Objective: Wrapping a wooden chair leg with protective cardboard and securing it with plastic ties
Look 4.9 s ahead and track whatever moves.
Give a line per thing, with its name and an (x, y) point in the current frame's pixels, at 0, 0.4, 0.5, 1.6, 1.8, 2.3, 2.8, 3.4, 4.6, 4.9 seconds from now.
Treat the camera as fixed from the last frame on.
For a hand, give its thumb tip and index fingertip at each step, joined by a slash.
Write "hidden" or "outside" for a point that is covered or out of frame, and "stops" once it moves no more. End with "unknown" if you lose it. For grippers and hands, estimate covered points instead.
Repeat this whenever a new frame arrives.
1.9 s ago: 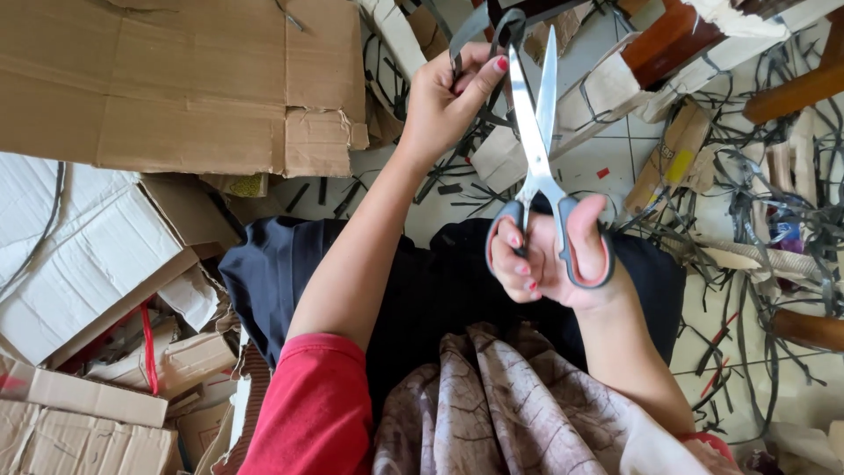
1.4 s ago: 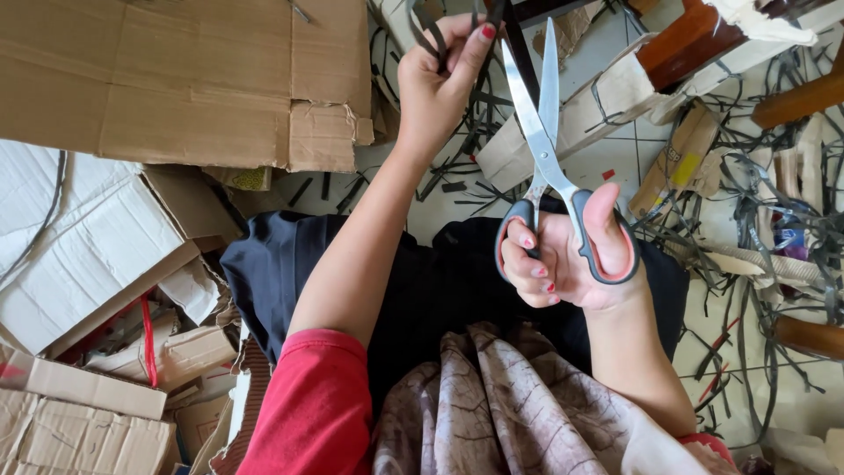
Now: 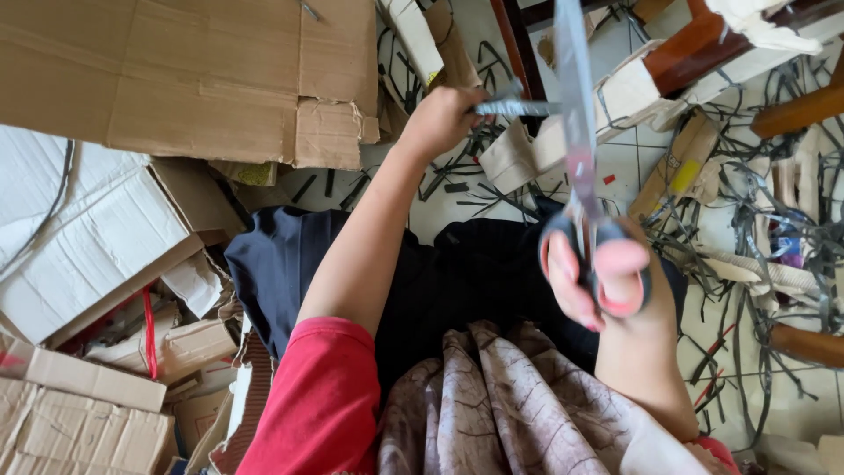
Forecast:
scissors with grey and red handles: (582, 178) (473, 245) stops
long black plastic strip: (501, 106) (389, 41) (392, 40) (288, 96) (241, 121) (266, 106) stops
short black plastic tie: hidden hidden hidden (459, 208) (489, 210) (533, 173) (595, 175) (553, 121) (558, 184) (574, 167)
left hand: (472, 111)/(486, 109) (423, 34)/(439, 12) (425, 37)/(444, 12) (224, 44)/(215, 43) (226, 58)/(153, 82) (536, 225)/(526, 204) (573, 183)/(560, 134) (550, 161)/(553, 133) (546, 168)/(542, 167) (563, 167)/(554, 162)
right hand: (632, 238)/(566, 261) (490, 267)/(493, 267) (480, 266)/(488, 253) (467, 236)/(456, 228) (490, 232)/(479, 225) (544, 219)/(541, 203) (631, 156)/(646, 154) (611, 122)/(626, 116) (577, 164)/(574, 155) (558, 203)/(553, 201)

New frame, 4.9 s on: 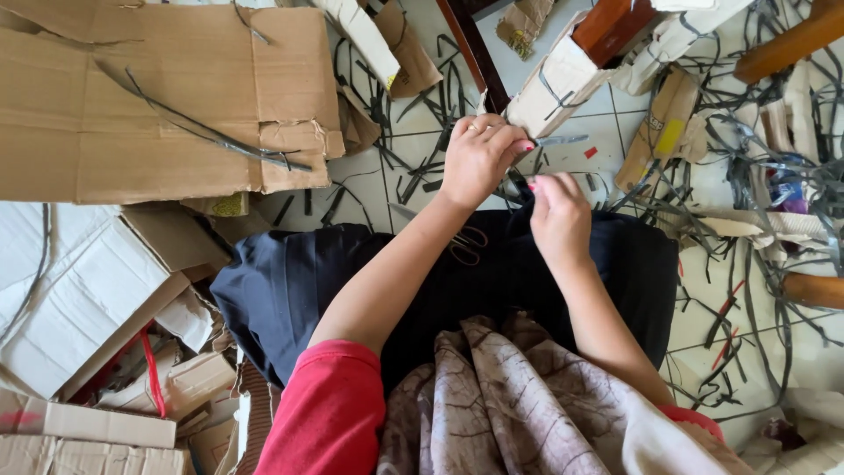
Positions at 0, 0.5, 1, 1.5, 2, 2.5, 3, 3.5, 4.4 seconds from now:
short black plastic tie: (547, 141) (525, 152) (522, 142) (515, 153) (519, 147) (515, 154) (519, 153) (527, 147) (532, 147)
left hand: (535, 143)/(525, 138) (529, 157)/(532, 158) (518, 139)/(525, 121) (506, 162)/(513, 158) (485, 133)/(489, 147) (485, 127)/(498, 129) (491, 146)/(493, 134) (521, 140)/(525, 151) (524, 156)/(529, 162)
right hand: (537, 180)/(532, 178) (518, 151)/(529, 152) (517, 158)/(515, 153) (520, 163)/(520, 159) (547, 156)/(543, 162) (521, 179)/(522, 193) (546, 191)/(544, 204) (530, 175)/(527, 188) (519, 168)/(518, 181)

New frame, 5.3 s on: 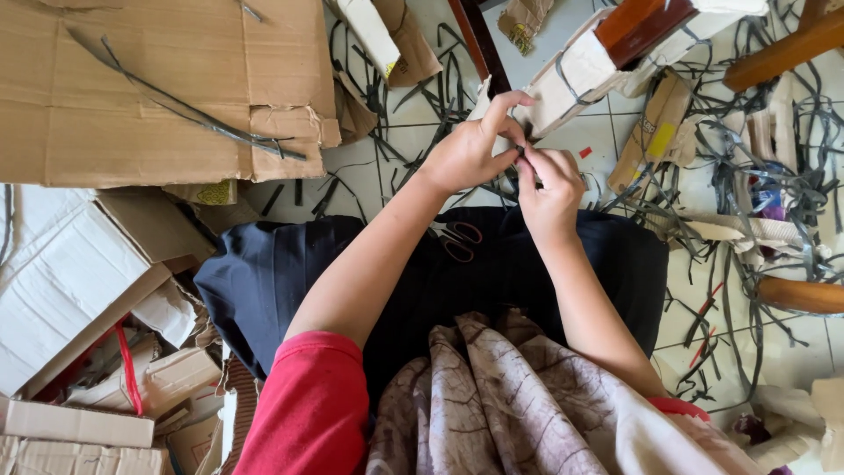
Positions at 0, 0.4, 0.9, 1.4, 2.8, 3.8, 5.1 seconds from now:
scissors with grey and red handles: (443, 231) (443, 231) (443, 231) (443, 231) (471, 213) (445, 221) (417, 232)
short black plastic tie: (525, 145) (526, 149) (523, 136) (517, 139) (501, 141) (505, 131) (505, 131)
left hand: (508, 157)/(527, 103) (512, 162)/(516, 159) (482, 120)/(496, 118) (497, 129)/(507, 134) (480, 159)/(478, 180) (402, 152)/(413, 139) (147, 116)/(155, 99)
right hand: (523, 154)/(522, 145) (517, 168)/(519, 162) (571, 161)/(561, 152) (541, 165)/(532, 179) (487, 248)/(502, 230) (448, 258)/(468, 257) (435, 262)/(429, 251)

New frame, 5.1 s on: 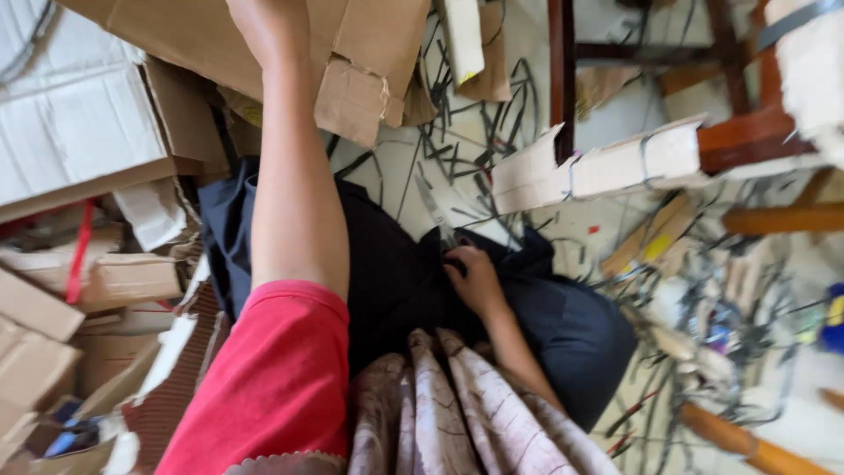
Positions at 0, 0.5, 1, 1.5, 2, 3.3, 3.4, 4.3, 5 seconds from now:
scissors with grey and red handles: (443, 231) (470, 233) stops
short black plastic tie: hidden hidden hidden (605, 207) (595, 220) hidden hidden (548, 183) (555, 205)
right hand: (448, 265)/(446, 253) (454, 265)/(454, 255) (487, 256)/(484, 249) (587, 234)/(569, 231) (610, 228)/(598, 220) (612, 215)/(608, 205) (619, 212)/(615, 201) (563, 214)/(561, 214) (551, 215)/(553, 217)

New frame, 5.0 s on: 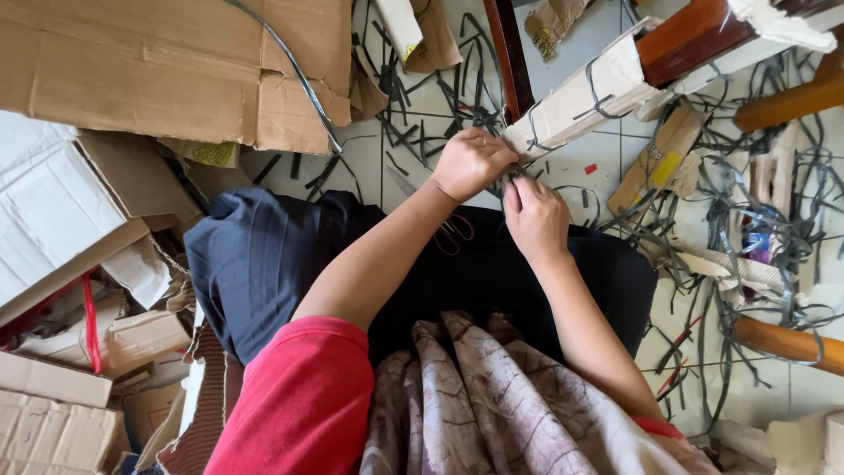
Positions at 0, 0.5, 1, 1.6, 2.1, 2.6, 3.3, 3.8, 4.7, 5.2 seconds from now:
short black plastic tie: (512, 172) (521, 166) (512, 160) (519, 148) (508, 165) (514, 172) (498, 167) (509, 169) stops
left hand: (516, 151)/(516, 155) (520, 153)/(513, 162) (519, 168)/(515, 158) (518, 145)/(513, 144) (495, 156)/(498, 139) (505, 163)/(502, 178) (490, 164)/(503, 172) (489, 155)/(505, 166) (506, 174)/(519, 167) (508, 168)/(513, 170)
right hand: (510, 183)/(513, 185) (510, 173)/(516, 171) (517, 166)/(514, 162) (524, 157)/(515, 154) (524, 180)/(518, 171) (528, 171)/(524, 172) (513, 180)/(505, 185) (538, 180)/(531, 190) (507, 173)/(503, 182) (500, 171)/(503, 182)

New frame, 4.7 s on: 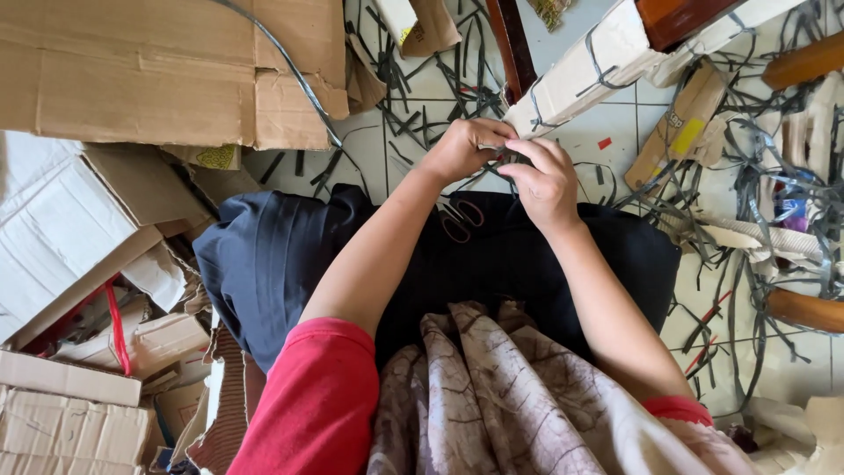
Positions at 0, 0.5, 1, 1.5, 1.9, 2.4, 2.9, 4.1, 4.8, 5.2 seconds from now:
left hand: (505, 157)/(518, 149) (506, 151)/(511, 153) (510, 152)/(510, 144) (517, 148)/(517, 145) (515, 140)/(514, 133) (505, 140)/(504, 130) (514, 144)/(506, 145) (500, 158)/(498, 154) (495, 140)/(503, 142) (495, 133)/(502, 141)
right hand: (503, 158)/(499, 167) (495, 156)/(499, 167) (499, 148)/(498, 156) (497, 152)/(506, 151) (510, 152)/(508, 147) (517, 155)/(516, 157) (513, 164)/(510, 151) (509, 165)/(502, 155) (525, 177)/(513, 170) (535, 172)/(524, 163)

